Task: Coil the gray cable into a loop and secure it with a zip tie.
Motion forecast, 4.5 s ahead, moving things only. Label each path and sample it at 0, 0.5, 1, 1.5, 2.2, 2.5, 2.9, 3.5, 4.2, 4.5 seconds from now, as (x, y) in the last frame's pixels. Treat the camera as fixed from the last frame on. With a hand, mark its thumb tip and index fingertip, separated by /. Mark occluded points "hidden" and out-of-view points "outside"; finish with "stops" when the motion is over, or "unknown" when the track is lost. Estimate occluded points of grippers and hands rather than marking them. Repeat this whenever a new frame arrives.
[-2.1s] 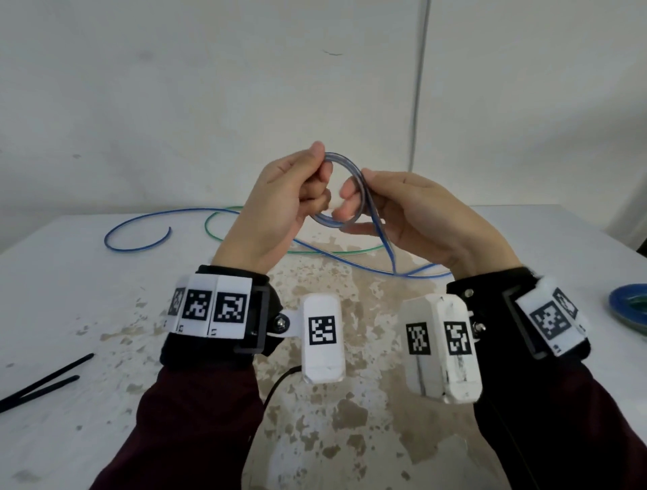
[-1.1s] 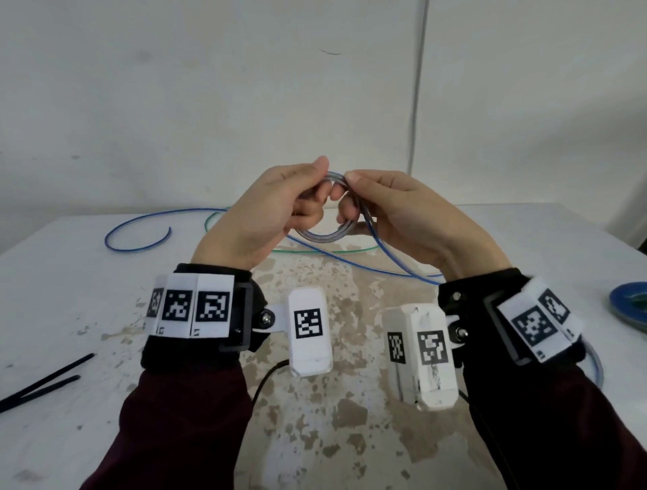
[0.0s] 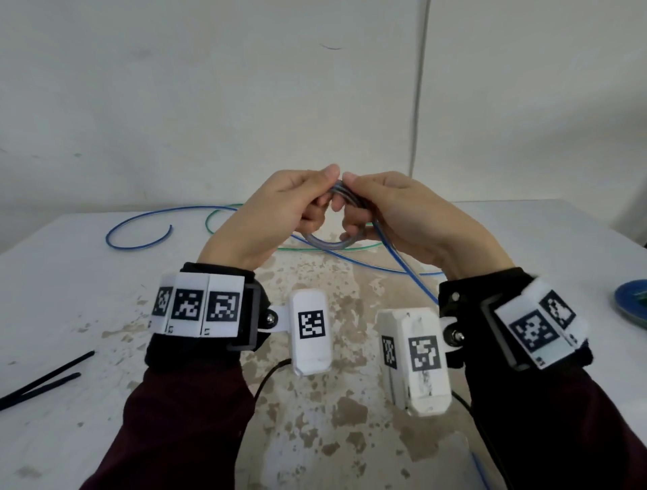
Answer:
gray cable: (339, 215) (346, 209) (340, 197) (339, 197) (350, 201) (354, 195) (340, 186) (343, 187) (332, 189) (324, 182)
left hand: (332, 164)/(317, 203) (336, 165)/(327, 201) (316, 148)/(310, 188) (316, 144)/(317, 182) (331, 163)/(337, 194) (334, 153)/(341, 188) (313, 142)/(321, 177) (319, 145)/(329, 183) (310, 141)/(312, 177) (291, 135)/(299, 169)
right hand: (344, 175)/(336, 212) (352, 170)/(351, 201) (351, 168)/(339, 199) (354, 165)/(342, 198) (362, 159)/(357, 191) (368, 149)/(356, 186) (363, 155)/(339, 178) (366, 146)/(352, 179) (357, 167)/(330, 190) (335, 185)/(324, 192)

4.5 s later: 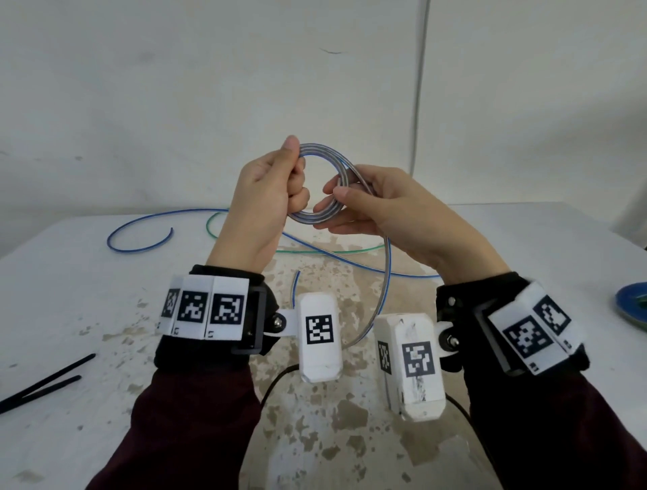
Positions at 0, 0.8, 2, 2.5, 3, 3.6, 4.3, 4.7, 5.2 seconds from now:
gray cable: (323, 185) (345, 207) (342, 216) (340, 182) (358, 206) (365, 229) (358, 189) (343, 195) (356, 218)
left hand: (291, 139)/(299, 172) (332, 168)/(334, 198) (331, 179)/(328, 213) (314, 147)/(322, 178) (337, 165)/(342, 195) (355, 181)/(351, 223) (326, 152)/(341, 183) (326, 153)/(333, 185) (347, 172)/(345, 207)
right hand: (335, 188)/(324, 194) (360, 164)/(353, 196) (348, 169)/(342, 206) (368, 153)/(346, 177) (365, 155)/(351, 192) (358, 174)/(366, 210) (386, 149)/(367, 171) (365, 154)/(341, 182) (358, 167)/(351, 197)

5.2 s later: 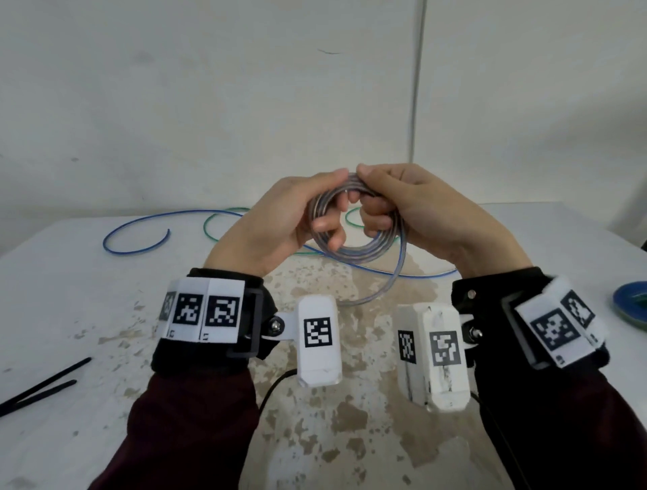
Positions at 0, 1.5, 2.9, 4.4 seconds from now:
gray cable: (355, 219) (350, 235) (324, 217) (111, 375)
left hand: (345, 173)/(343, 208) (343, 199)/(348, 227) (317, 165)/(323, 203) (38, 380)/(41, 376)
right hand: (356, 168)/(349, 198) (349, 186)/(342, 226) (341, 176)/(333, 206) (115, 306)/(116, 359)

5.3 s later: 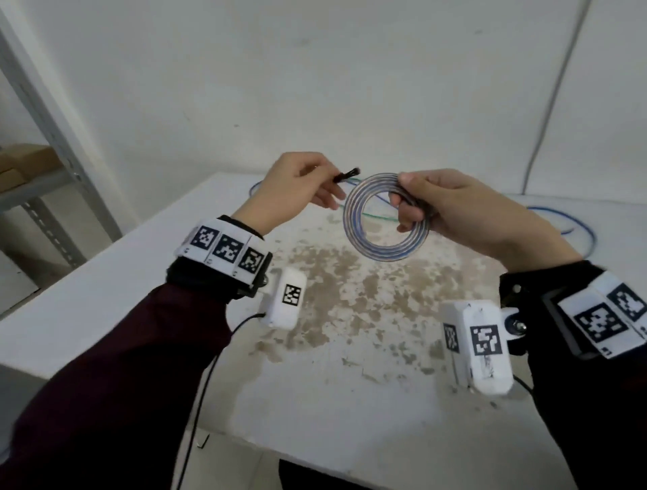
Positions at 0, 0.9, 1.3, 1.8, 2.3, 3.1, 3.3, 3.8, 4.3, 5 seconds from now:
gray cable: (386, 217) (474, 219) (461, 215) (446, 206) (435, 202) (439, 205) (436, 206) (425, 221) (457, 217) (457, 210)
black zip tie: (346, 176) (479, 198) (486, 190) (469, 181) (471, 168) (484, 167) (479, 169) (477, 179) (517, 165) (519, 146)
left hand: (332, 172)/(339, 183) (465, 175)/(474, 189) (468, 169)/(473, 181) (456, 159)/(460, 167) (443, 155)/(444, 167) (456, 154)/(475, 151) (455, 156)/(474, 157) (455, 178)/(482, 184) (486, 166)/(480, 191) (480, 155)/(495, 168)
right hand: (397, 175)/(391, 206) (484, 179)/(479, 208) (475, 175)/(471, 201) (478, 180)/(472, 152) (462, 168)/(458, 187) (468, 163)/(471, 194) (467, 164)/(464, 194) (473, 163)/(465, 166) (534, 134)/(530, 137) (506, 137)/(504, 154)

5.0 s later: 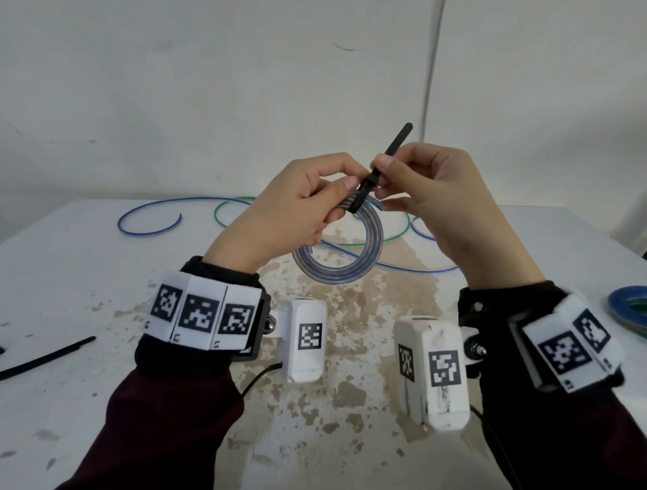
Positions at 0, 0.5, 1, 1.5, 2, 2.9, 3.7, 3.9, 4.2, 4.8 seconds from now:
gray cable: (338, 240) (370, 240) (354, 240) (366, 241) (370, 243) (362, 236) outside outside outside outside
black zip tie: (373, 177) (408, 169) (394, 167) (401, 166) (396, 168) (405, 152) outside outside outside outside
left hand: (353, 179)/(369, 193) (382, 178)/(373, 206) (378, 169)/(376, 202) (385, 189)/(381, 215) (371, 194)/(389, 204) (386, 184)/(387, 198) (584, 239)/(617, 245) (614, 280)/outside (572, 302)/(596, 312) (548, 305)/(572, 312)
right hand: (376, 159)/(377, 177) (408, 141)/(405, 157) (380, 163)/(385, 157) (379, 174)/(392, 174) (385, 175)/(398, 183) (381, 161)/(398, 177) (631, 272)/(623, 263) outside outside outside

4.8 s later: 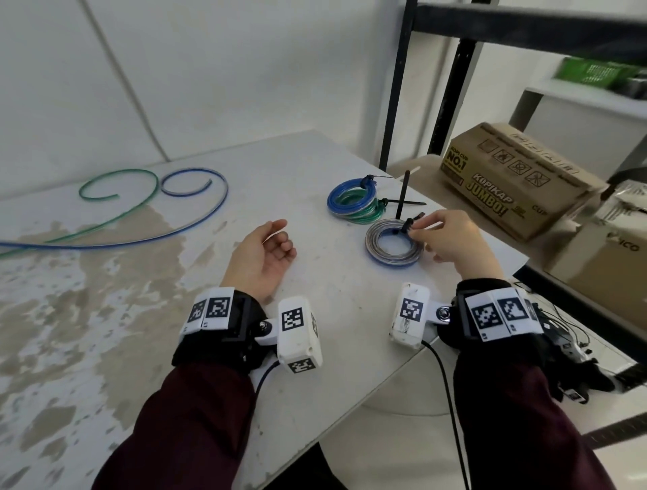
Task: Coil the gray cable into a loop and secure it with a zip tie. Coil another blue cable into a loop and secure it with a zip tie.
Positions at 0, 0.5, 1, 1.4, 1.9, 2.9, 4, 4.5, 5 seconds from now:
gray cable: (393, 240) (392, 242) (384, 231) (383, 234) (355, 243) (355, 243) (355, 243) hidden hidden
black zip tie: (410, 222) (410, 225) (393, 225) (392, 224) (396, 226) hidden hidden hidden hidden
blue cable: (91, 247) (91, 247) (91, 247) (91, 247) (91, 247) outside (5, 303) outside outside
left hand: (272, 226)/(285, 225) (271, 228)/(283, 227) (271, 228)/(283, 227) (270, 228)/(282, 227) (189, 241)/(199, 241) outside outside outside outside
right hand: (409, 230)/(411, 229) (401, 243)/(412, 239) (397, 229)/(412, 230) (394, 224)/(412, 234) (204, 214)/(207, 222) outside outside outside outside

